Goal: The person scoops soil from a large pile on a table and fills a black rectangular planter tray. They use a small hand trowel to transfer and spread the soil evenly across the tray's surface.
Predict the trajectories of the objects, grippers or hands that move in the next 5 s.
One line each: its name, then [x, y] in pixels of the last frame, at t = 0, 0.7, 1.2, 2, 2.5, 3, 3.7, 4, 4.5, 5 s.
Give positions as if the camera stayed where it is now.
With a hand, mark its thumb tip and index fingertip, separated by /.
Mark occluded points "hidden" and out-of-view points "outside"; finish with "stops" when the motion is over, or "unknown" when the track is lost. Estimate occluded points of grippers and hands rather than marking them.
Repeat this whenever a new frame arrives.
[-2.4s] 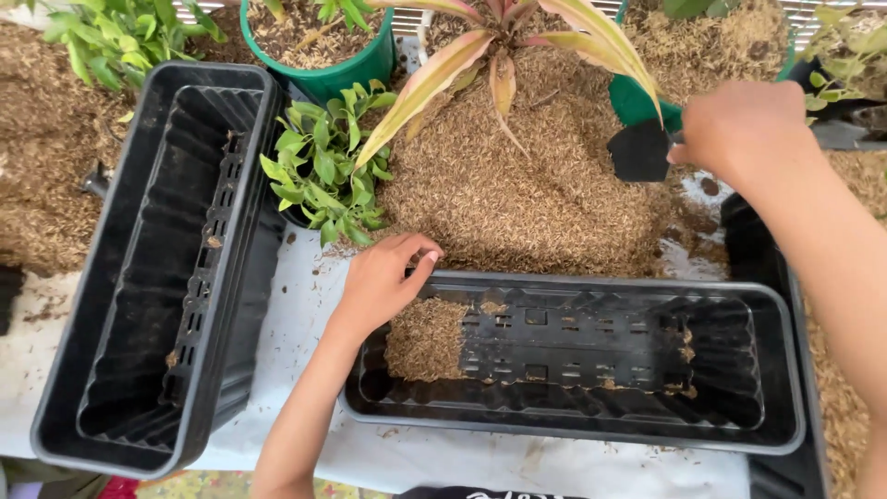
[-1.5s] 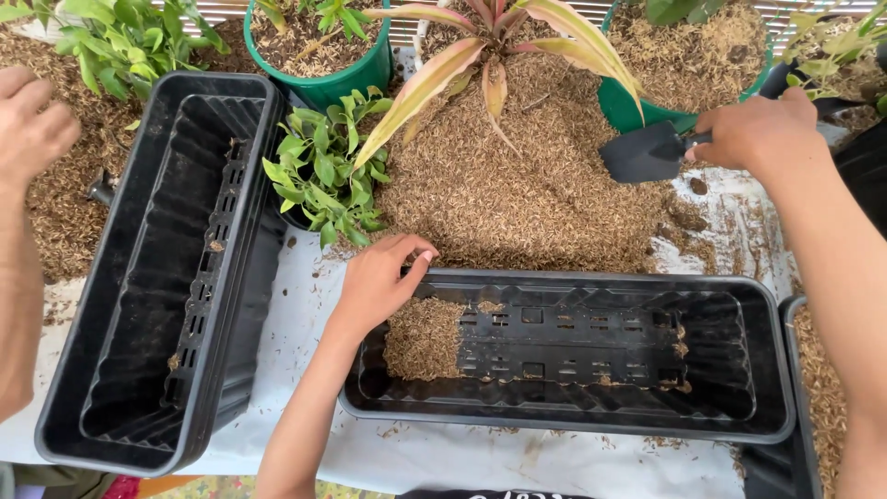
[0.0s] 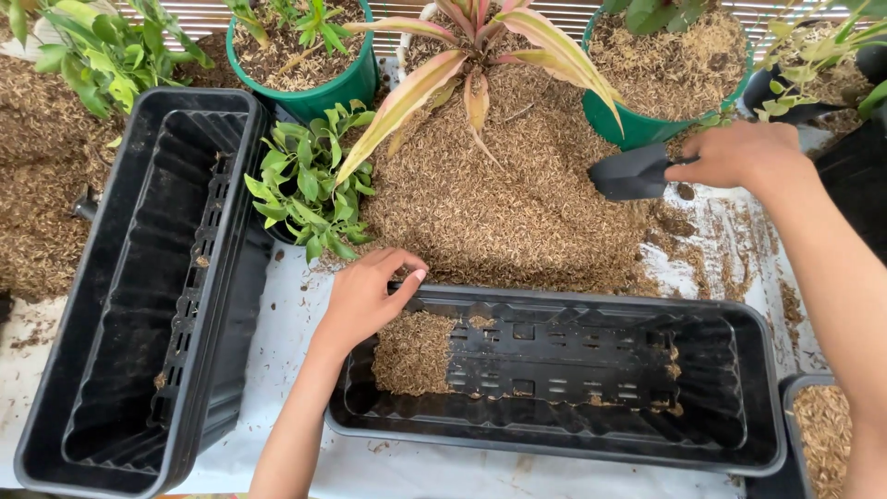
black hand trowel: [640, 172] [635, 176] [629, 182] [586, 195] [590, 198] [597, 201] [614, 197] [626, 188] [640, 194] [621, 271]
black rectangular planter tray: [554, 376] [525, 356] [573, 363] [597, 361] [593, 361] [562, 363] [537, 369] stops
left hand: [418, 271]/[421, 273] [396, 292]/[392, 290] [452, 289]/[447, 280] [471, 289]/[472, 285] [421, 305]/[416, 261] [350, 307]/[374, 259] [418, 295]/[431, 278] [438, 290]/[442, 282] stops
right hand: [662, 168]/[682, 153] [654, 179]/[669, 163] [649, 189]/[658, 178] [576, 203]/[587, 210] [580, 201]/[584, 206] [588, 204]/[589, 207] [609, 199]/[609, 202] [615, 193]/[615, 184] [631, 200]/[632, 191] [613, 280]/[610, 265]

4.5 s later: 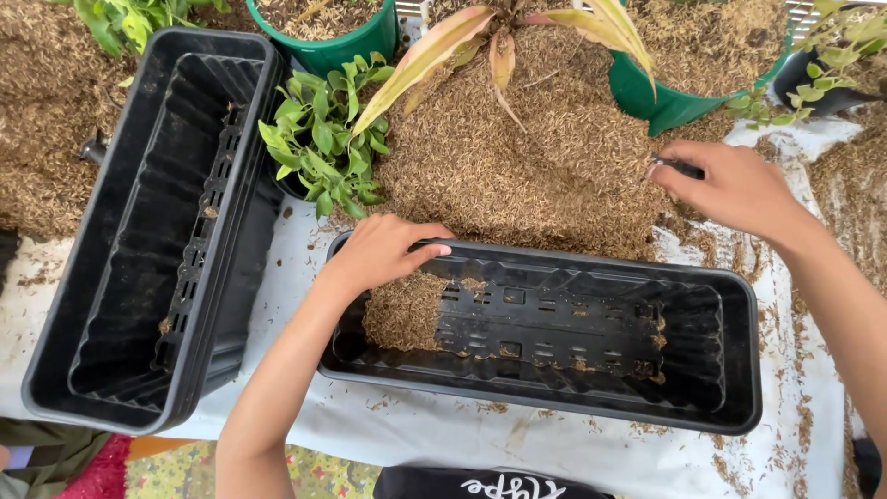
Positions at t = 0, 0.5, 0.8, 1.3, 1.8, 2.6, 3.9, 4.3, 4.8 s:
black hand trowel: [663, 165] [636, 240] [573, 310] [528, 320] [528, 322] [809, 252] [648, 203] [672, 185] [688, 174]
right hand: [653, 169]/[653, 163] [628, 248]/[625, 235] [572, 323]/[569, 313] [540, 330]/[554, 321] [559, 331]/[581, 324] [851, 277]/[879, 252] [637, 209]/[649, 220] [654, 196]/[678, 207] [666, 186]/[701, 194]

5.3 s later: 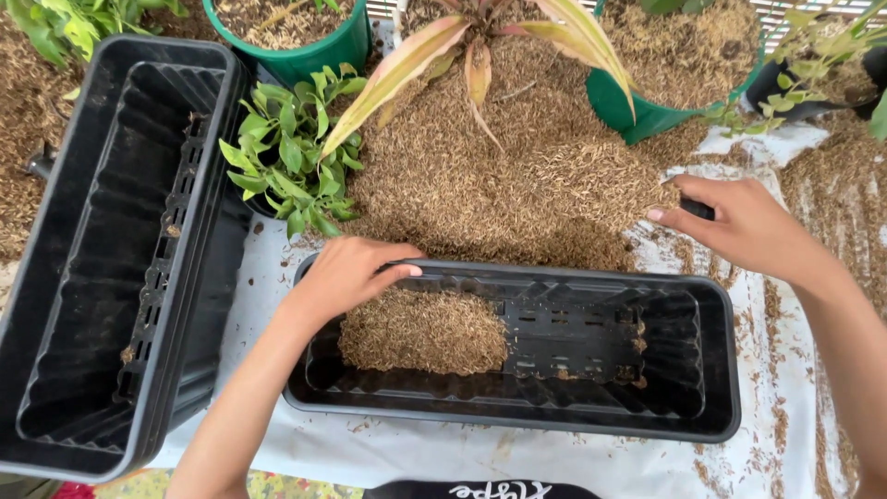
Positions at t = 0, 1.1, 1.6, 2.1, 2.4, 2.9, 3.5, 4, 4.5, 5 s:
black hand trowel: [682, 204] [541, 328] [559, 324] [571, 346] [545, 347] [631, 304] [714, 262] [678, 202] [626, 209] [613, 204]
black rectangular planter tray: [513, 347] [484, 344] [487, 344] [484, 344] [483, 347] [477, 346] stops
left hand: [418, 271]/[423, 260] [385, 270]/[388, 262] [385, 269]/[387, 262] [386, 269]/[394, 261] [476, 262]/[485, 254] [516, 279]/[517, 266] stops
right hand: [656, 220]/[702, 225] [586, 359]/[599, 328] [600, 348]/[614, 322] [613, 366]/[619, 339] [588, 367]/[598, 341] unknown

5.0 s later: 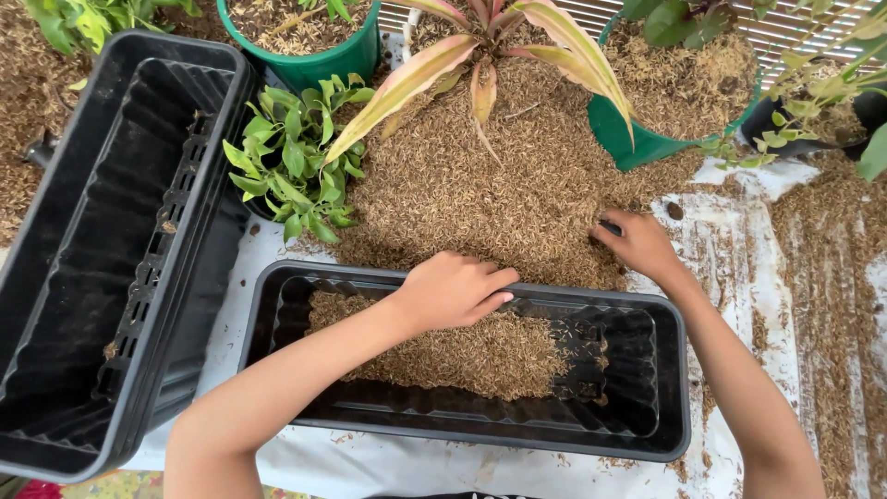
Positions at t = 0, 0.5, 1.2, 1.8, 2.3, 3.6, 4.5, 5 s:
black hand trowel: [607, 227] [621, 229] [636, 231] [654, 230] [667, 234] [686, 383] [604, 391] [625, 390]
right hand: [594, 229]/[601, 233] [607, 230]/[624, 243] [616, 234]/[628, 232] [634, 234]/[657, 242] [647, 243]/[673, 251] [698, 423]/[725, 394] [644, 431]/[672, 413] [714, 414]/[673, 388]

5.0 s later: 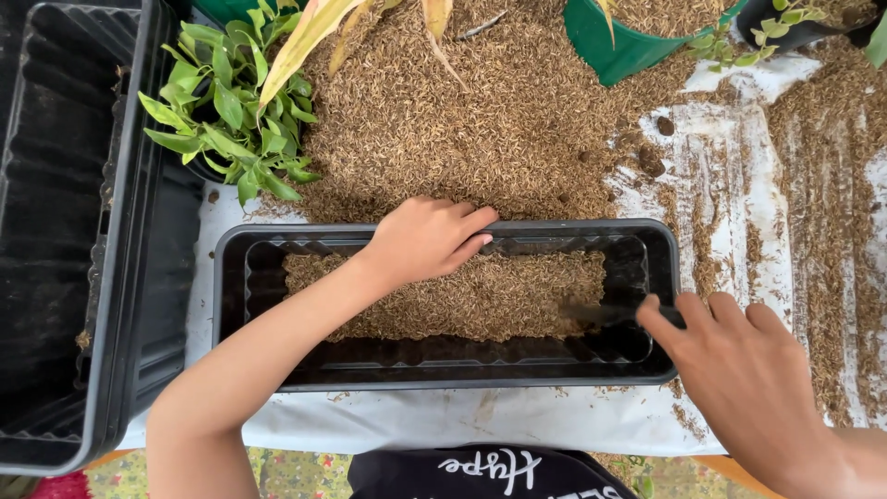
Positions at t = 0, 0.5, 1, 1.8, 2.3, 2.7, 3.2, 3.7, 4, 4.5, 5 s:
black hand trowel: [617, 315] [578, 300] [558, 314] [522, 306] [584, 295] [700, 129] [598, 123] [592, 125] [603, 128] [623, 126] [642, 119]
black rectangular planter tray: [446, 305] [447, 306] [452, 315] [480, 309] [576, 313] [576, 313] [573, 303] [576, 305] [576, 307] [575, 311] [576, 317]
left hand: [487, 235]/[481, 225] [488, 235]/[482, 225] [451, 229]/[455, 203] [277, 243]/[289, 217] [395, 260]/[384, 223] [390, 262]/[380, 224] [384, 257]/[380, 218] [376, 252]/[377, 216] [375, 253]/[375, 218] [375, 256]/[374, 220] [375, 261]/[374, 223]
right hand: [708, 329]/[665, 307] [683, 314]/[622, 289] [608, 338]/[600, 313] [571, 324]/[563, 290] [654, 313]/[633, 271] [733, 152]/[749, 145] [607, 133]/[601, 125] [579, 138]/[581, 125] [587, 138]/[586, 117] [612, 140]/[612, 130] [627, 137]/[633, 130]

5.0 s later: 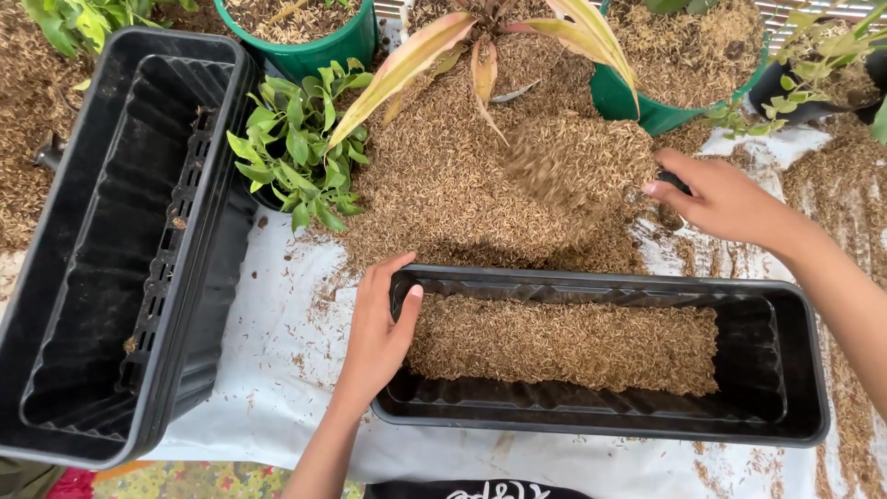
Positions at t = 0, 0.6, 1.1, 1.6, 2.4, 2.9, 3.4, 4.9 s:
black hand trowel: [663, 179] [620, 282] [542, 340] [511, 341] [515, 319] [515, 319] [515, 319] [485, 370]
left hand: [416, 289]/[415, 255] [407, 286]/[399, 251] stops
right hand: [649, 194]/[654, 187] [613, 291]/[610, 280] [545, 357]/[541, 334] [556, 362]/[564, 341] [573, 361]/[551, 372] [573, 363]/[560, 384] [571, 374]/[557, 391] [573, 371]/[514, 352]

